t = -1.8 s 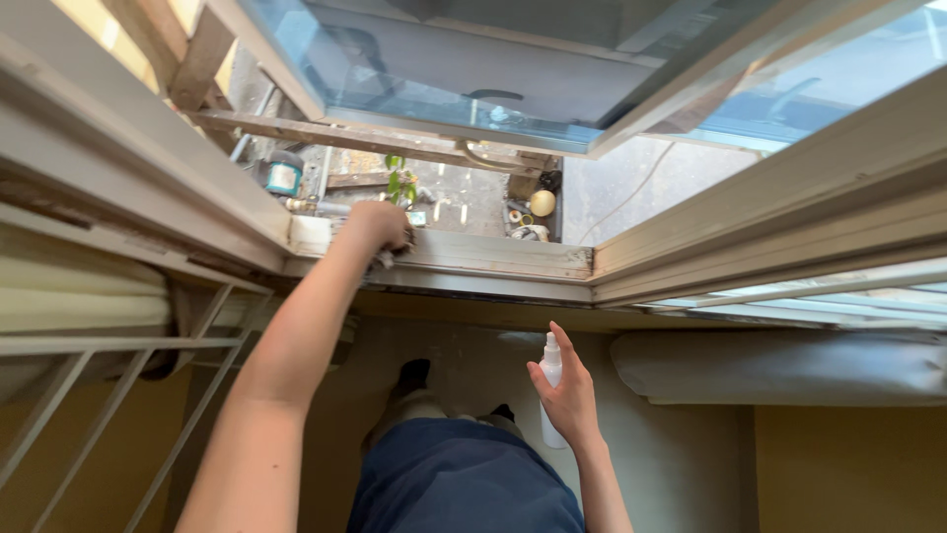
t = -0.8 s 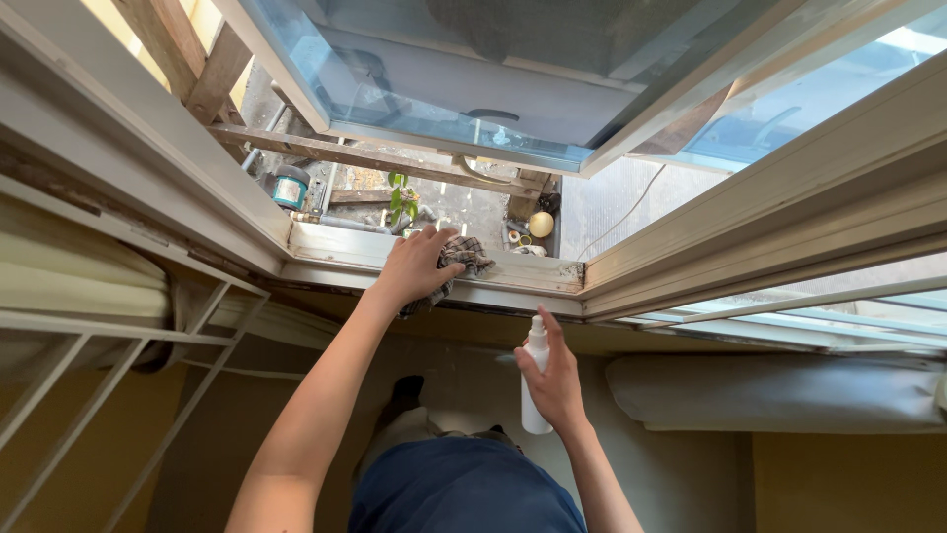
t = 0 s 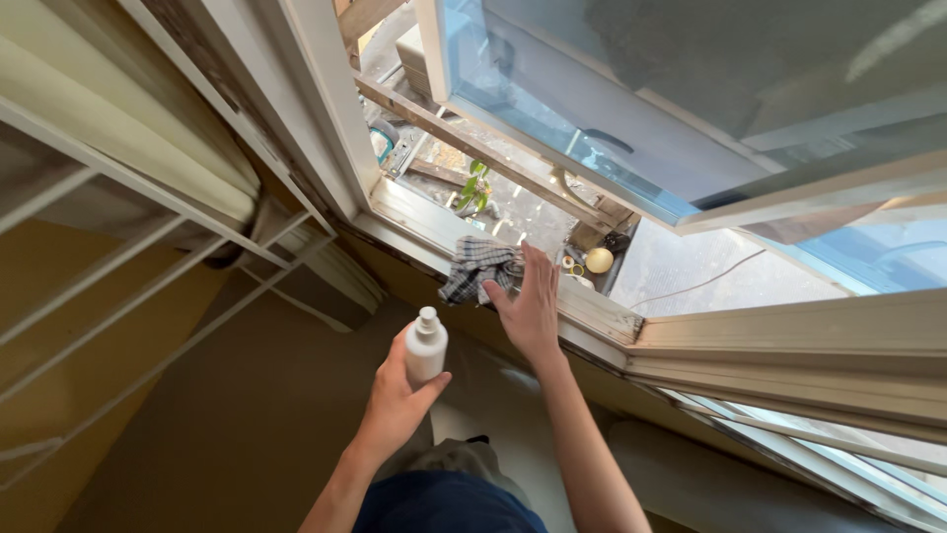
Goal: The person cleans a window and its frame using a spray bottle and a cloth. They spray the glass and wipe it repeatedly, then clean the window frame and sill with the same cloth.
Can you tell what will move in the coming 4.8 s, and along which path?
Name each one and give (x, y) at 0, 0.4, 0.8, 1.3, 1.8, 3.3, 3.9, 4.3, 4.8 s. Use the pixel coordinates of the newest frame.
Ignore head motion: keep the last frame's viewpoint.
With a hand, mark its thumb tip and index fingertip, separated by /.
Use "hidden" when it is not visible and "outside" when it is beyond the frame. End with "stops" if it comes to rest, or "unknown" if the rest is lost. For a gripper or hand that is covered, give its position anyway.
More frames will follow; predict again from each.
white spray bottle: (425, 352) (380, 278) (381, 244) (374, 276) (383, 274) (367, 253) (385, 241) (389, 239) (370, 241)
checkered cleaning cloth: (482, 269) (511, 245) (513, 245) (467, 214) (454, 213) (447, 201) (518, 236) (480, 218) (428, 191)
left hand: (448, 376)/(425, 322) (399, 303)/(380, 249) (398, 270)/(385, 216) (406, 276)/(380, 265) (398, 270)/(359, 242) (379, 230)/(362, 180) (414, 218)/(401, 177) (414, 213)/(401, 179) (397, 216)/(374, 168)
right hand: (485, 282)/(521, 242) (513, 255)/(542, 222) (515, 257)/(513, 228) (473, 224)/(457, 202) (469, 221)/(452, 199) (453, 206)/(438, 188) (526, 241)/(514, 224) (487, 220)/(473, 206) (449, 202)/(414, 185)

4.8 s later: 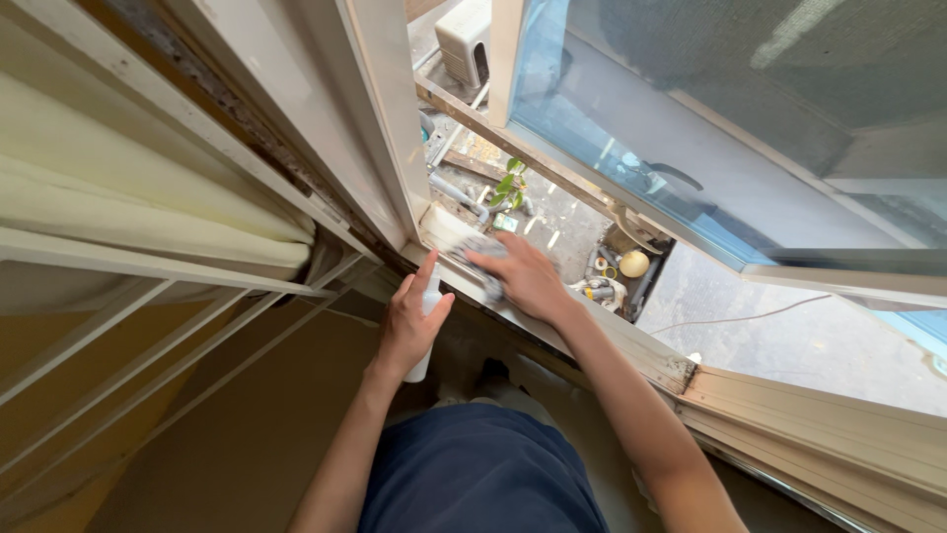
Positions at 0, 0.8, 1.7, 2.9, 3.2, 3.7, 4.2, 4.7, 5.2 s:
white spray bottle: (423, 326) (430, 314) (440, 303) (445, 307) (445, 307) (450, 307) (453, 307) stops
checkered cleaning cloth: (482, 262) (444, 222) (441, 227) (521, 290) (602, 315) (471, 254) (582, 321) (476, 264) (584, 324)
left hand: (452, 298)/(434, 247) (454, 294)/(434, 248) (461, 283)/(447, 243) (468, 289)/(460, 246) (469, 288)/(460, 247) (471, 290)/(465, 249) (476, 291)/(469, 249) (471, 294)/(466, 251) (479, 296)/(471, 255)
right hand: (503, 275)/(468, 254) (456, 238)/(431, 217) (456, 244)/(435, 217) (534, 304)/(510, 282) (606, 336)/(589, 313) (481, 265)/(462, 245) (589, 325)/(579, 302) (485, 272)/(468, 251) (572, 334)/(578, 308)

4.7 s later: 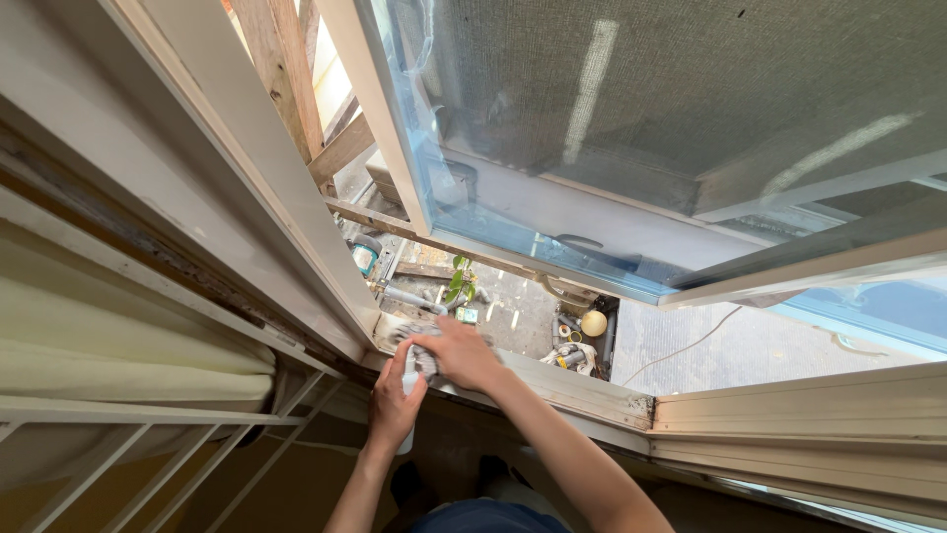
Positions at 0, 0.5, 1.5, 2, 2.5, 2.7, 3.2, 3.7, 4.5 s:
white spray bottle: (408, 397) (414, 399) (391, 495) (358, 477) (292, 451) (291, 446) (263, 386) (273, 348) (273, 332)
checkered cleaning cloth: (422, 346) (535, 373) (320, 265) (170, 138) (334, 308) (300, 272) (238, 230) (303, 250) (287, 224)
left hand: (423, 376)/(408, 337) (432, 375)/(414, 339) (403, 456)/(359, 423) (370, 436)/(318, 397) (328, 416)/(244, 386) (326, 407)/(240, 380) (292, 345)/(208, 318) (310, 319)/(274, 281) (316, 302)/(268, 272)
right hand: (431, 352)/(411, 337) (527, 386)/(525, 360) (318, 263)/(289, 225) (183, 119)/(144, 55) (338, 330)/(324, 294) (312, 296)/(287, 256) (238, 249)/(203, 208) (301, 300)/(301, 252) (275, 280)/(282, 210)

